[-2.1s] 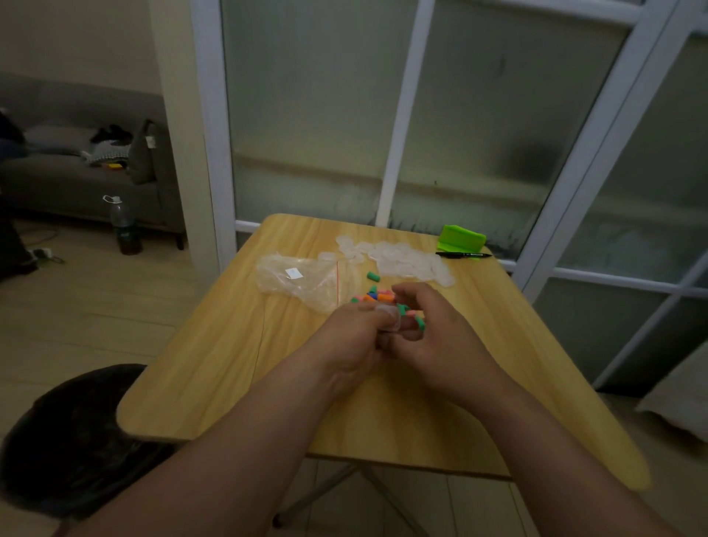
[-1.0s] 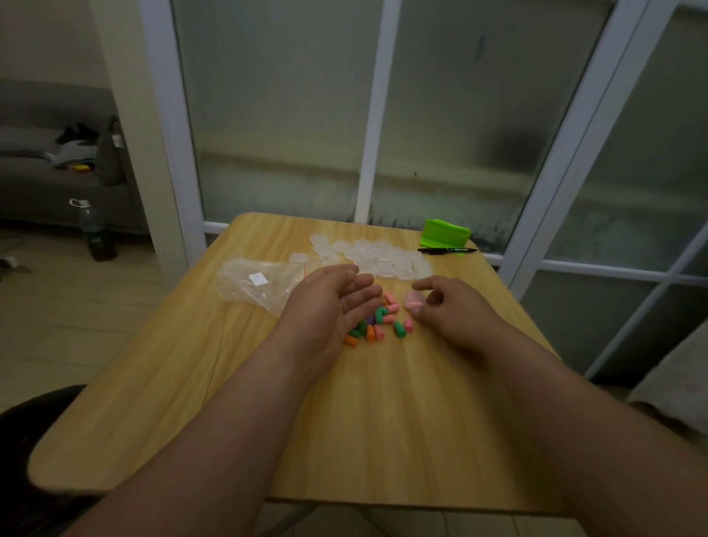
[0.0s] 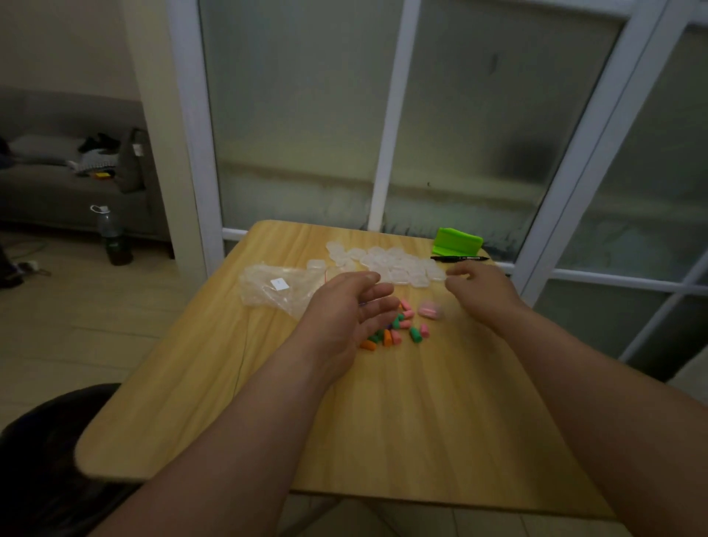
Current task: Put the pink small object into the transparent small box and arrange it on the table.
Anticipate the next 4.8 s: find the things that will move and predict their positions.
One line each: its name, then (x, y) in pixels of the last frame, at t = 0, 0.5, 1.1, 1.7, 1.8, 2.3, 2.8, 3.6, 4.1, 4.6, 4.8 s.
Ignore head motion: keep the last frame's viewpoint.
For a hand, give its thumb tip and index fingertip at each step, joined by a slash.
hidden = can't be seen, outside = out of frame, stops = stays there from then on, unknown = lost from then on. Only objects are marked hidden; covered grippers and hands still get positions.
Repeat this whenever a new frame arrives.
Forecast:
transparent small box: (439, 276) (403, 325) (397, 328) (400, 334) (401, 335) (403, 335) (398, 365) (321, 316) (327, 321) (370, 334) (367, 335)
pink foam earplug: hidden hidden hidden hidden hidden hidden hidden hidden (399, 332) (373, 332) (366, 345)
left hand: (377, 280)/(380, 281) (397, 311)/(411, 322) (400, 324)/(402, 317) (403, 339)/(407, 322) (403, 339)/(407, 324) (381, 335)/(395, 320) (424, 330)/(438, 352) (317, 283)/(351, 296) (324, 291)/(357, 305) (360, 296)/(396, 304) (359, 297)/(393, 307)
right hand: (448, 278)/(448, 268) (401, 318)/(399, 295) (402, 319)/(396, 322) (400, 323)/(402, 327) (402, 324)/(403, 327) (427, 323)/(414, 320) (411, 323)/(397, 328) (405, 336)/(398, 326) (406, 330)/(404, 333) (378, 334)/(381, 331) (367, 346)/(370, 340)

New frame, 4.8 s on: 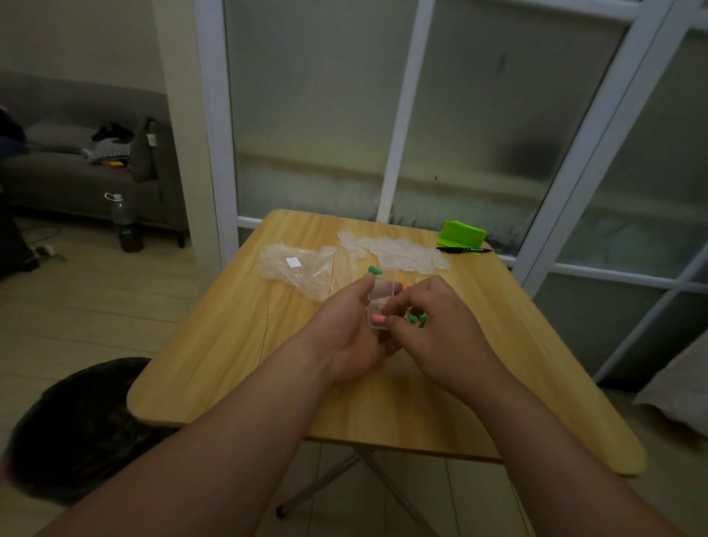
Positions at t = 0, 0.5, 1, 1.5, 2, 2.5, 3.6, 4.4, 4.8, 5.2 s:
transparent small box: (381, 309) (367, 302) (373, 303) (377, 308) (382, 309) (383, 314) (384, 313) (406, 317) (426, 322) (475, 309)
pink foam earplug: (378, 319) (367, 314) (372, 315) (376, 319) (382, 321) (381, 326) (383, 322) hidden hidden (473, 312)
pink foam earplug: hidden (429, 313) (429, 313) (442, 312) (426, 294) (384, 314) (383, 315) hidden hidden (474, 307)
left hand: (372, 277)/(403, 287) (359, 272)/(393, 285) (365, 273)/(396, 287) (373, 276)/(403, 292) (377, 279)/(408, 295) (380, 283)/(411, 297) (379, 275)/(411, 294) (407, 322)/(419, 307) (423, 322)/(438, 311) (390, 278)/(397, 273)
right hand: (380, 320)/(382, 314) (473, 301)/(462, 292) (441, 313)/(421, 305) (442, 313)/(442, 307) (426, 292)/(430, 290) (383, 313)/(387, 308) (391, 301)/(391, 294) (393, 323)/(405, 286) (414, 323)/(410, 300) (469, 309)/(474, 297)

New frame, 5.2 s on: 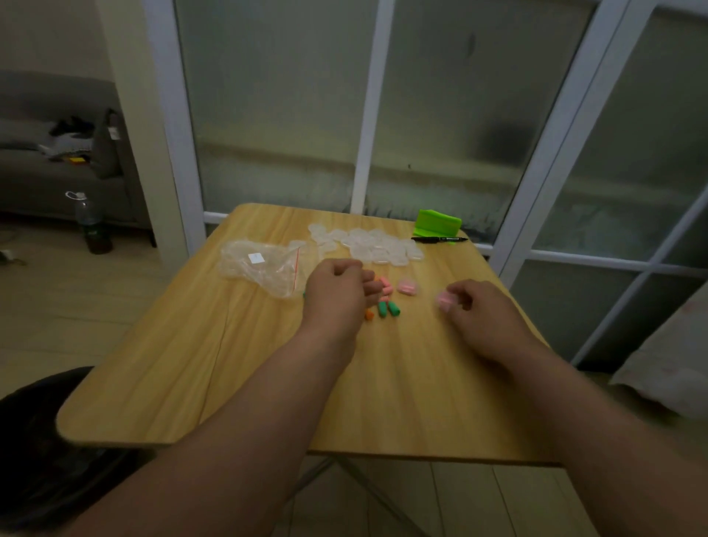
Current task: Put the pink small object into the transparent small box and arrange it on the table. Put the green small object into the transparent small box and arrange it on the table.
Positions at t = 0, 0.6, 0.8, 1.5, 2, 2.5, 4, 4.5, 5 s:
transparent small box: (447, 300) (425, 289) stops
pink foam earplug: (446, 303) (423, 290) (422, 289) (422, 289) (422, 289) (422, 289) (422, 289) (422, 289) hidden
pink foam earplug: (447, 298) (423, 286) (423, 285) (423, 285) (423, 285) (423, 285) (423, 285) (423, 285) hidden
transparent small box: hidden hidden hidden (363, 240) (368, 235) (378, 312) (378, 323) (379, 326) (383, 329)
left hand: (356, 271)/(364, 266) (341, 259)/(349, 257) (336, 254)/(343, 251) (335, 248)/(343, 248) (335, 253)/(342, 253) (373, 312)/(381, 301) (383, 329)/(387, 311) (381, 329)/(385, 317) (371, 337)/(376, 315)
right hand: (442, 301)/(447, 287) (422, 291)/(429, 271) (423, 283)/(429, 267) (357, 239)/(371, 233) (359, 241)/(362, 231) (378, 298)/(375, 303) (373, 316)/(377, 324) (372, 320)/(381, 325) (398, 308)/(390, 320)

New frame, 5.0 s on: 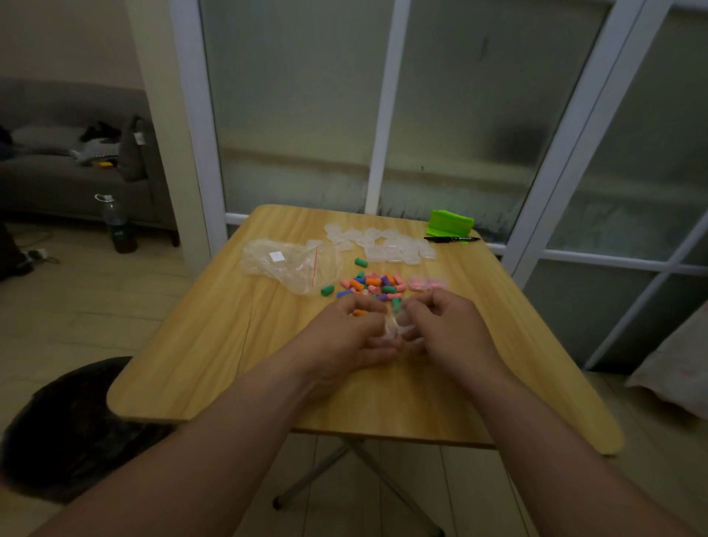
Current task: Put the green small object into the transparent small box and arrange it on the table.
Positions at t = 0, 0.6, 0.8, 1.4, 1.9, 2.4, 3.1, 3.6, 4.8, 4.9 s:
transparent small box: (396, 323) (351, 307) (346, 308) (355, 308) (359, 314) (339, 303) (342, 303) (353, 307) stops
green foam earplug: (406, 305) (406, 305) (406, 305) (407, 293) (356, 322) (338, 316) (342, 317) (353, 321) stops
green foam earplug: (395, 305) (395, 305) (395, 305) (395, 305) (395, 305) (395, 305) (399, 301) (402, 298) (357, 314) (356, 314)
left hand: (385, 331)/(390, 311) (344, 269)/(379, 293) (335, 268)/(373, 293) (344, 274)/(380, 294) (345, 275)/(378, 293) (328, 267)/(365, 287) (331, 267)/(369, 287) (343, 271)/(378, 293) (354, 270)/(384, 288) (352, 269)/(385, 289)
right hand: (410, 304)/(403, 315) (437, 296)/(435, 295) (417, 310)/(423, 303) (415, 294)/(413, 287) (365, 322)/(362, 318) (421, 299)/(413, 292) (405, 305)/(403, 300) (405, 293)/(403, 284) (374, 285)/(371, 271) (373, 285)/(364, 274)

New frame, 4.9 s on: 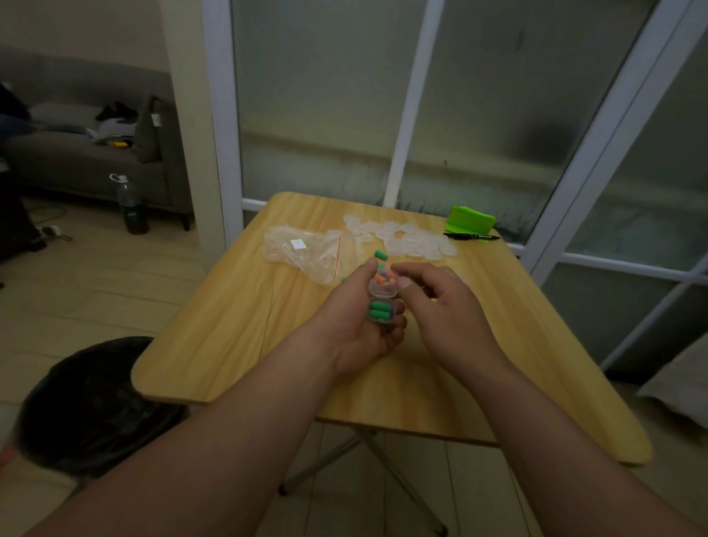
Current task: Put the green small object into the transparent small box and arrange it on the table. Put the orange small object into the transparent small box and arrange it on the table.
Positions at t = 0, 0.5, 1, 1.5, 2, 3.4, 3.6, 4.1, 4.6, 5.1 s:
transparent small box: (382, 301) (390, 301) (401, 304) (443, 303) (486, 285) hidden hidden hidden (478, 287) (478, 287)
green foam earplug: (379, 314) (389, 307) (401, 309) (443, 308) (486, 286) hidden hidden hidden (479, 290) (479, 290)
green foam earplug: (379, 307) (390, 300) (416, 301) (442, 302) (485, 282) hidden hidden hidden (479, 285) (479, 285)
transparent small box: hidden hidden hidden hidden (419, 248) (410, 246) (409, 248) (402, 264) (422, 295) (422, 308)
left hand: (379, 261)/(409, 283) (399, 293)/(416, 288) (408, 302)/(421, 293) (431, 302)/(444, 297) (398, 256)/(402, 258) (341, 224)/(353, 222) (345, 227)/(356, 225) (396, 255)/(412, 273) (419, 292)/(418, 284) (421, 306)/(419, 295)
right hand: (400, 278)/(391, 266) (386, 313)/(400, 289) (398, 319)/(412, 276) (437, 312)/(442, 283) (479, 287)/(492, 275) (413, 252)/(416, 244) (409, 254)/(413, 244) (404, 274)/(401, 249) (417, 285)/(408, 287) (410, 302)/(411, 307)

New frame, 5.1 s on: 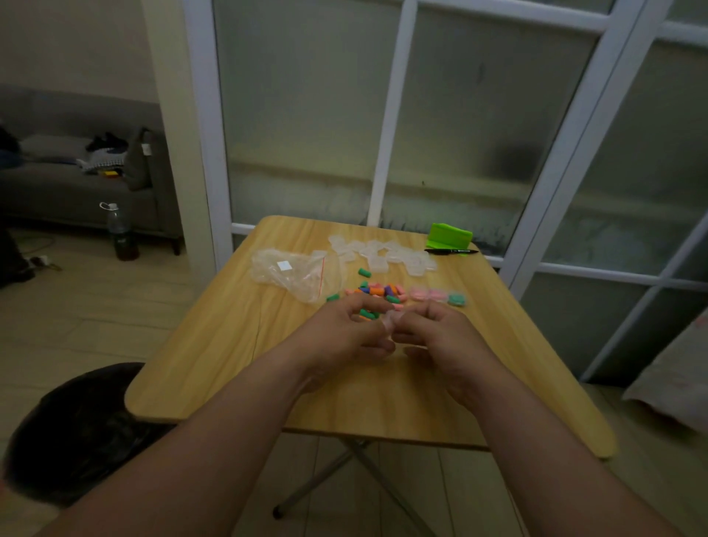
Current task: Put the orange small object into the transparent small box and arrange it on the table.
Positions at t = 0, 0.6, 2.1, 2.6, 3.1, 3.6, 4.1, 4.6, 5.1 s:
transparent small box: (391, 321) (383, 333) (313, 299) (315, 305) (330, 315) (339, 313) (325, 303) (340, 309) (357, 319)
orange foam earplug: (364, 321) (364, 321) (364, 321) (362, 320) (352, 306) (349, 329) (333, 315) (351, 324) (365, 331)
orange foam earplug: (392, 317) (392, 317) (392, 317) (392, 317) (392, 317) (392, 317) (392, 317) (397, 308) (368, 314)
left hand: (397, 319)/(397, 309) (392, 334)/(391, 325) (311, 274)/(338, 284) (321, 283)/(350, 295) (347, 293)/(374, 302) (352, 290)/(381, 298) (331, 277)/(358, 289) (346, 284)/(374, 299) (365, 290)/(395, 298)
right hand: (389, 317)/(390, 321) (381, 328)/(388, 330) (400, 313)/(394, 308) (367, 318)/(372, 323) (358, 309)/(357, 305) (363, 312)/(361, 306) (401, 311)/(401, 313) (405, 311)/(404, 308) (372, 317)/(372, 313)

